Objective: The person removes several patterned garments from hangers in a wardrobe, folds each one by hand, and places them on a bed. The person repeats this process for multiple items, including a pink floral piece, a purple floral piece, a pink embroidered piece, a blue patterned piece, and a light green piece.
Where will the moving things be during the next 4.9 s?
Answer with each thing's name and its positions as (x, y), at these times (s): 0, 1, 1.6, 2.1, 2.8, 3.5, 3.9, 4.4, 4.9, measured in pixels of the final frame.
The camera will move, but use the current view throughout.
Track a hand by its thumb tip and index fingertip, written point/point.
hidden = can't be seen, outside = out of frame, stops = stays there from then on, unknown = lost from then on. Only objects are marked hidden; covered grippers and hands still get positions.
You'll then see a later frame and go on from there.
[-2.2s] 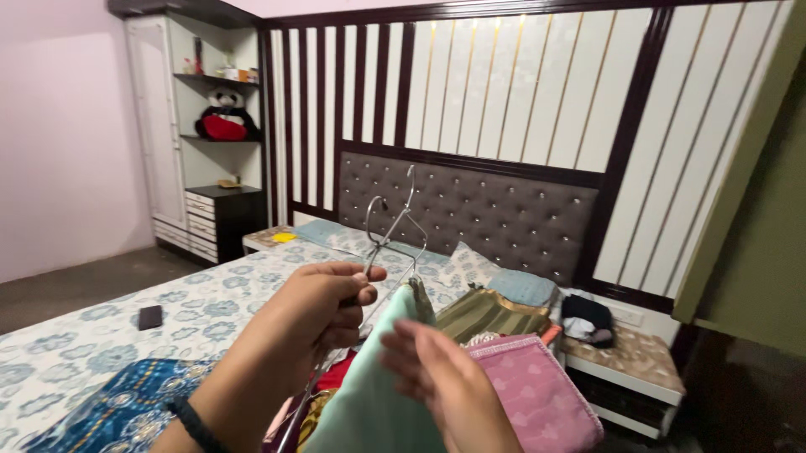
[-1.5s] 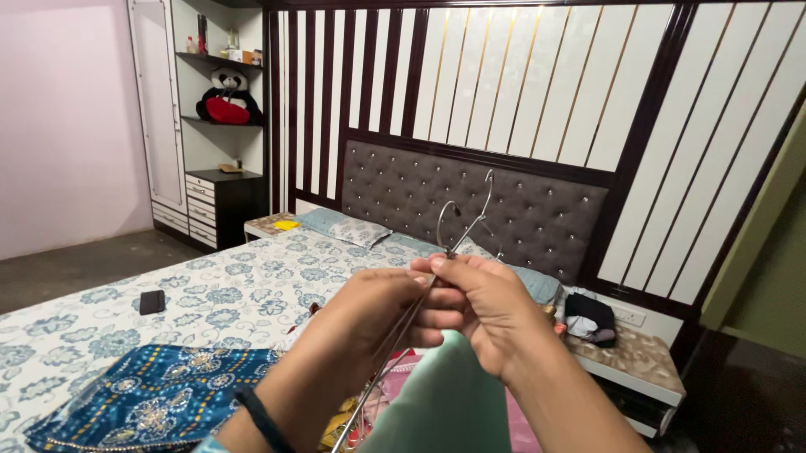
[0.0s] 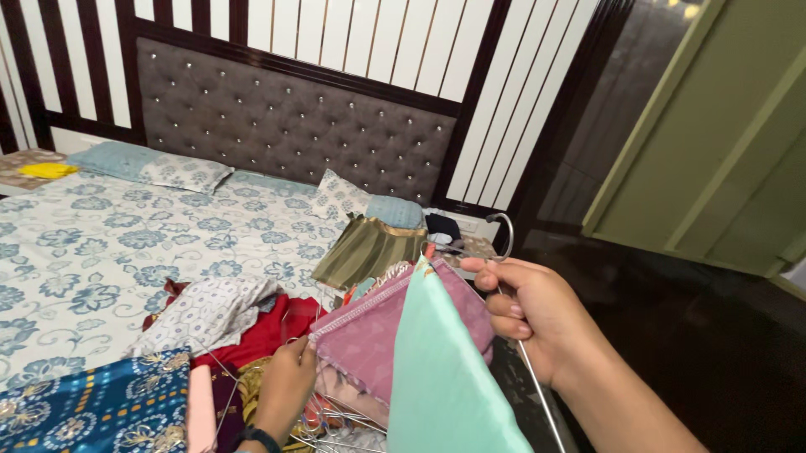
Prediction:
mint green folded garment: (441, 377) (424, 304) outside outside outside outside outside (39, 416) (57, 432)
metal wire hanger: (497, 264) (444, 54) outside outside outside (39, 261) (181, 317) (237, 352) (253, 371)
left hand: (311, 343)/(310, 335) (375, 296)/(367, 232) (35, 227)/(5, 138) outside outside outside outside outside/(7, 359) (3, 397)/(19, 372)
right hand: (492, 266)/(469, 265) (430, 69)/(402, 75) outside outside outside (40, 262)/(30, 262) (190, 315)/(183, 314) (251, 343)/(241, 342) (254, 362)/(256, 358)

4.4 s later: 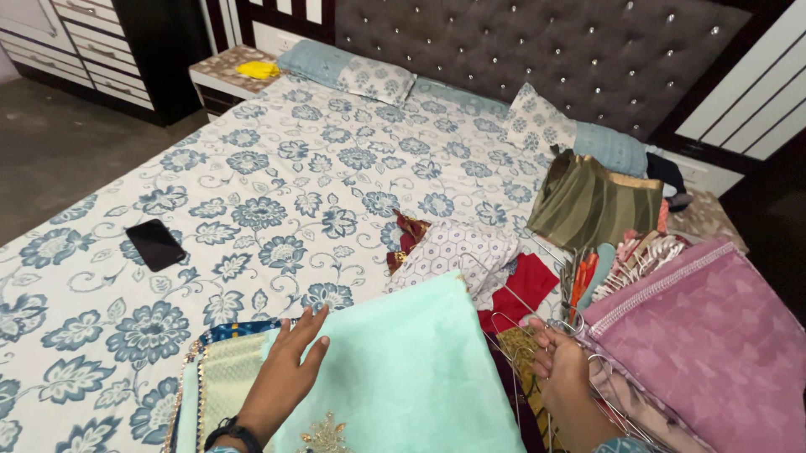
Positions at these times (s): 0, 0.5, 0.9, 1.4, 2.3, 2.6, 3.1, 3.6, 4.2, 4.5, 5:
mint green folded garment: (371, 384) (381, 399) (372, 408) (361, 427) (361, 427) (361, 427) (361, 427) hidden hidden hidden hidden
metal wire hanger: (529, 333) (538, 355) (541, 378) (534, 394) (534, 394) hidden hidden hidden hidden hidden hidden
left hand: (326, 341)/(326, 307) (334, 353)/(333, 321) (348, 363)/(347, 326) (366, 369)/(377, 334) outside/(561, 449) outside outside outside unknown
right hand: (550, 328)/(534, 322) (545, 348)/(536, 338) (563, 372)/(567, 352) (555, 387)/(539, 369) outside outside outside unknown

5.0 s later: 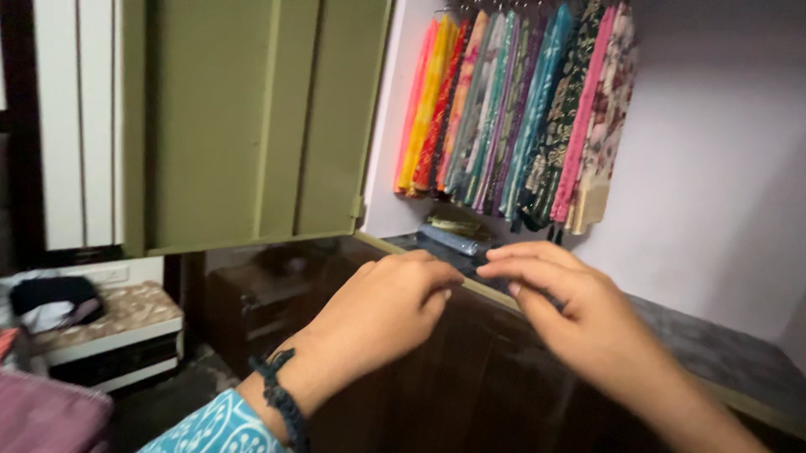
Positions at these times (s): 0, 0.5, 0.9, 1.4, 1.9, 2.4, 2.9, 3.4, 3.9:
cream and pink floral garment on hanger: (604, 126) (604, 126) (604, 126) (604, 126) (604, 126) (604, 126) outside outside outside
bright pink striped garment on hanger: (583, 120) (583, 120) (583, 120) (583, 120) (583, 120) (583, 120) (583, 120) outside outside
left hand: (442, 294)/(458, 282) (467, 192)/(478, 188) (483, 131)/(491, 127) (531, 73)/(539, 70) (551, 22)/(550, 30) outside outside outside outside
right hand: (515, 293)/(487, 275) (531, 169)/(510, 150) (552, 106)/(536, 89) (612, 52)/(594, 44) (651, 7)/(637, 7) outside outside outside outside

